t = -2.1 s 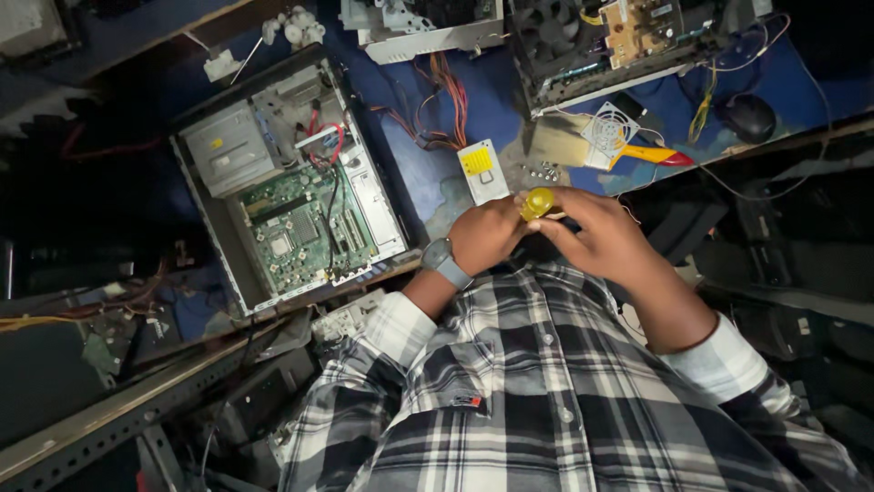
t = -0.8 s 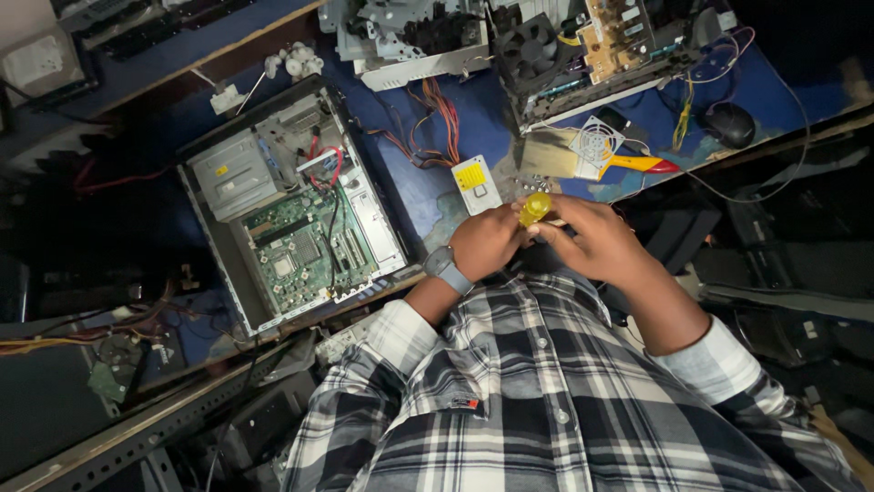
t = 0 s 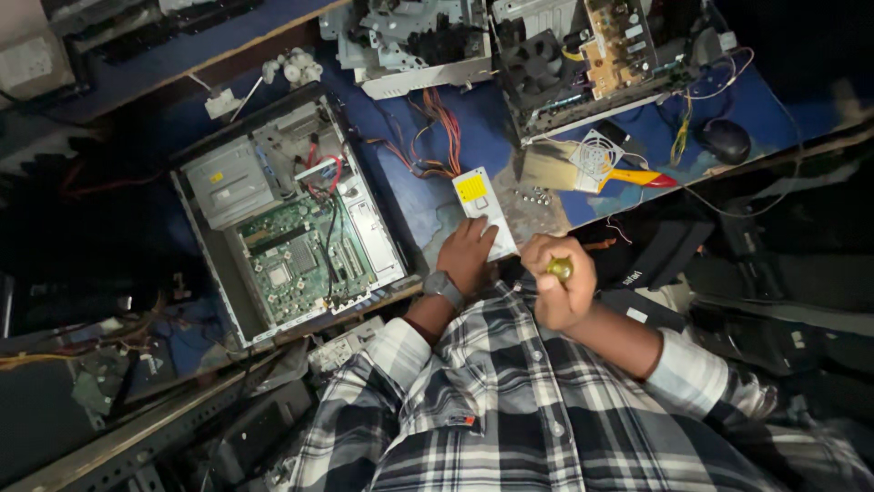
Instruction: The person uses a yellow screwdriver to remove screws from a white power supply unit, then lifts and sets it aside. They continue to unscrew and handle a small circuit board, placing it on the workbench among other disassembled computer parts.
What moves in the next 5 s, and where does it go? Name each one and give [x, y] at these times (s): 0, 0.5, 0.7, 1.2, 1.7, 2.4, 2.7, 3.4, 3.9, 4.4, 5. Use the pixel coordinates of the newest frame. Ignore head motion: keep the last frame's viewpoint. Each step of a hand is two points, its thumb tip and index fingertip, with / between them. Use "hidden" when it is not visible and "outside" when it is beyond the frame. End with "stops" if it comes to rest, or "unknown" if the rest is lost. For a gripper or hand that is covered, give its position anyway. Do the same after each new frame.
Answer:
yellow screwdriver: [557, 268] [543, 278] [545, 273] [552, 261] [559, 249] [550, 252] [535, 247] hidden hidden [534, 253] [529, 249]
left hand: [491, 266]/[496, 229] [500, 255]/[498, 225] [497, 264]/[499, 228] [495, 262]/[497, 226] [533, 258]/[540, 245] [528, 255]/[530, 243] [533, 258]/[532, 238] [523, 260]/[533, 240] [524, 257]/[527, 233] [525, 256]/[519, 242] [518, 261]/[525, 244]
right hand: [545, 277]/[543, 265] [531, 305]/[541, 308] [533, 235]/[525, 234] [537, 285]/[560, 284] [532, 260]/[568, 233] [559, 281]/[588, 254] [585, 280]/[545, 240] [570, 276]/[540, 241] [546, 272]/[522, 230] [537, 287]/[559, 251] [540, 285]/[518, 234]

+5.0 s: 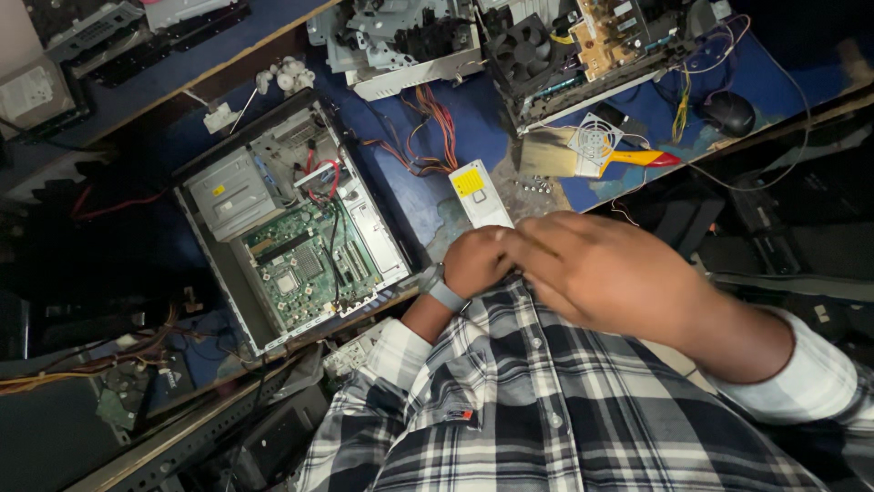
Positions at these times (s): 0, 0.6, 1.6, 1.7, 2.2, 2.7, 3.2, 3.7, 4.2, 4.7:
yellow screwdriver: [522, 245] [515, 242] [565, 224] [572, 222] [597, 224] [600, 227] [600, 225] [475, 233] [459, 240] [446, 249]
left hand: [518, 256]/[523, 240] [490, 258]/[502, 219] [507, 256]/[513, 217] [510, 260]/[512, 217] [505, 255]/[509, 243] [511, 247]/[507, 239] [506, 244]/[515, 224] [502, 244]/[505, 221] [496, 243]/[499, 217] [494, 242]/[493, 213]
right hand: [534, 281]/[508, 232] [532, 258]/[506, 216] [588, 237]/[589, 198] [600, 232]/[604, 192] [628, 231]/[643, 191] [631, 233]/[648, 193] [620, 232]/[651, 184] [494, 246]/[452, 208] [488, 245]/[437, 216] [460, 262]/[417, 224]

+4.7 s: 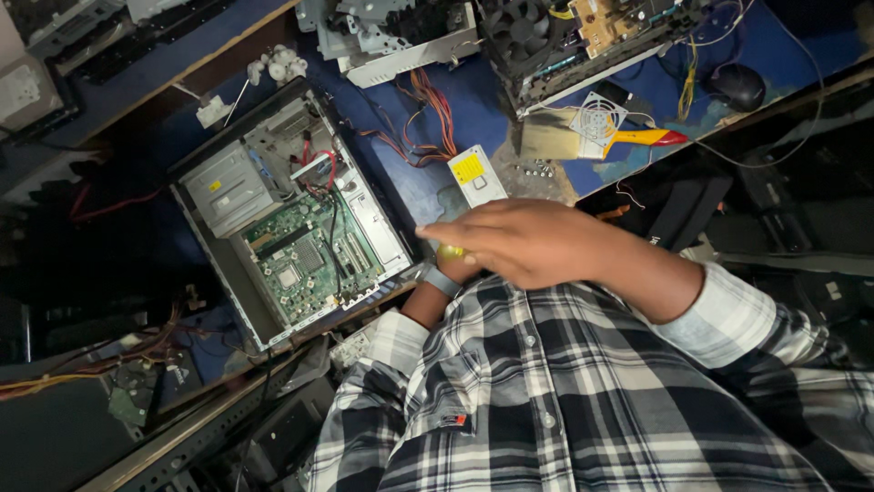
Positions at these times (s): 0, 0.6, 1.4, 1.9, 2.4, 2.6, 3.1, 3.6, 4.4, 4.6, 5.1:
yellow screwdriver: [452, 251] [433, 268] [439, 272] [449, 277] [495, 296] [478, 285] [438, 268] [434, 277] [431, 278] [424, 280] [438, 285]
power supply unit with wires: [478, 180] [484, 183] [484, 183] [484, 183] [484, 183] [484, 183] [484, 183] [494, 186] stops
left hand: [502, 236]/[500, 205] [481, 262]/[467, 208] [444, 274]/[401, 284] [436, 279]/[445, 260] [502, 363]/[501, 348] [484, 341]/[462, 320] [399, 305]/[402, 291] [410, 303]/[392, 300] [406, 301]/[401, 293] [392, 301]/[385, 295] [418, 312]/[411, 307]
right hand: [467, 263]/[420, 226] [444, 284]/[423, 261] [456, 289]/[435, 272] [457, 258]/[441, 258] [466, 271]/[466, 270] [515, 198]/[511, 198] [540, 244]/[539, 239] [514, 240]/[510, 221] stops

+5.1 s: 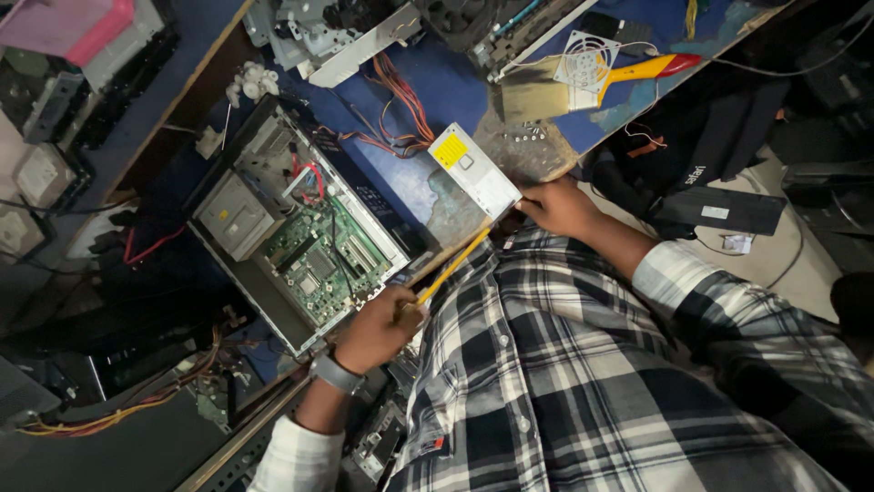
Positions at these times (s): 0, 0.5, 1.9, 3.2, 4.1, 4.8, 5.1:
yellow screwdriver: [440, 280] [432, 284] [430, 229] [477, 199] [615, 247] [741, 280] [753, 301]
metal power supply cover with yellow label: [471, 169] [470, 171] [468, 173] [466, 171] [455, 179] stops
left hand: [423, 311]/[416, 306] [417, 314]/[405, 308] [451, 267]/[433, 262] [491, 233]/[476, 235] [599, 286]/[599, 271] [618, 204]/[614, 206] [607, 166]/[608, 170]
right hand: [518, 208]/[516, 199] [518, 210]/[519, 203] [497, 203]/[500, 195] [505, 200]/[508, 188] [600, 260]/[584, 253] [718, 281]/[717, 279] [719, 304]/[712, 303]

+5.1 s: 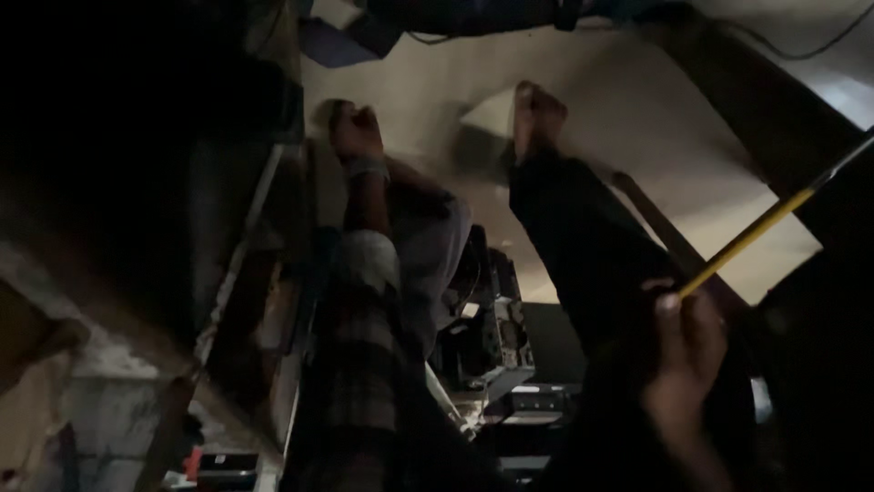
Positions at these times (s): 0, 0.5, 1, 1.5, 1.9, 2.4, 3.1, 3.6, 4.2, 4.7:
yellow screwdriver: [731, 250] [612, 206] outside outside outside outside outside outside outside outside
left hand: [341, 71]/[348, 81] [416, 106]/[413, 101] outside outside outside outside outside outside outside outside
right hand: [665, 294]/[653, 283] [581, 243]/[576, 229] outside outside unknown

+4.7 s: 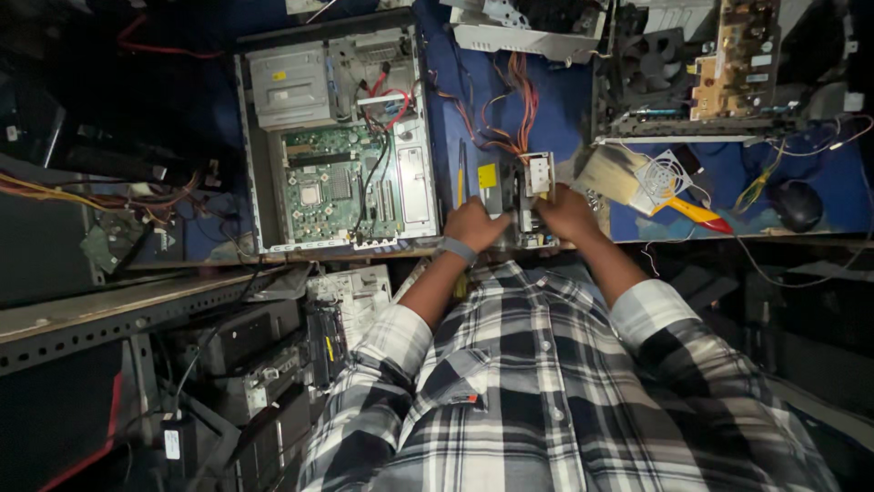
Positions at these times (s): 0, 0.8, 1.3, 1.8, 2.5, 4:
yellow screwdriver: [462, 198] [463, 190] [464, 186] [445, 191] [487, 178] [409, 207]
power supply unit with wires: [537, 200] [539, 203] [540, 203] [524, 208] [530, 229] [505, 201]
metal power supply cover with yellow label: [493, 195] [501, 184] [504, 186] [487, 192] [533, 191] [502, 195]
left hand: [511, 216]/[479, 208] [520, 203]/[484, 193] [523, 207]/[489, 194] [510, 210]/[466, 203] [541, 223]/[509, 192] [444, 220]/[441, 206]
right hand: [529, 197]/[538, 190] [526, 202]/[548, 200] [536, 202]/[538, 191] [514, 206]/[512, 194] [518, 231]/[524, 204] [520, 172]/[527, 144]

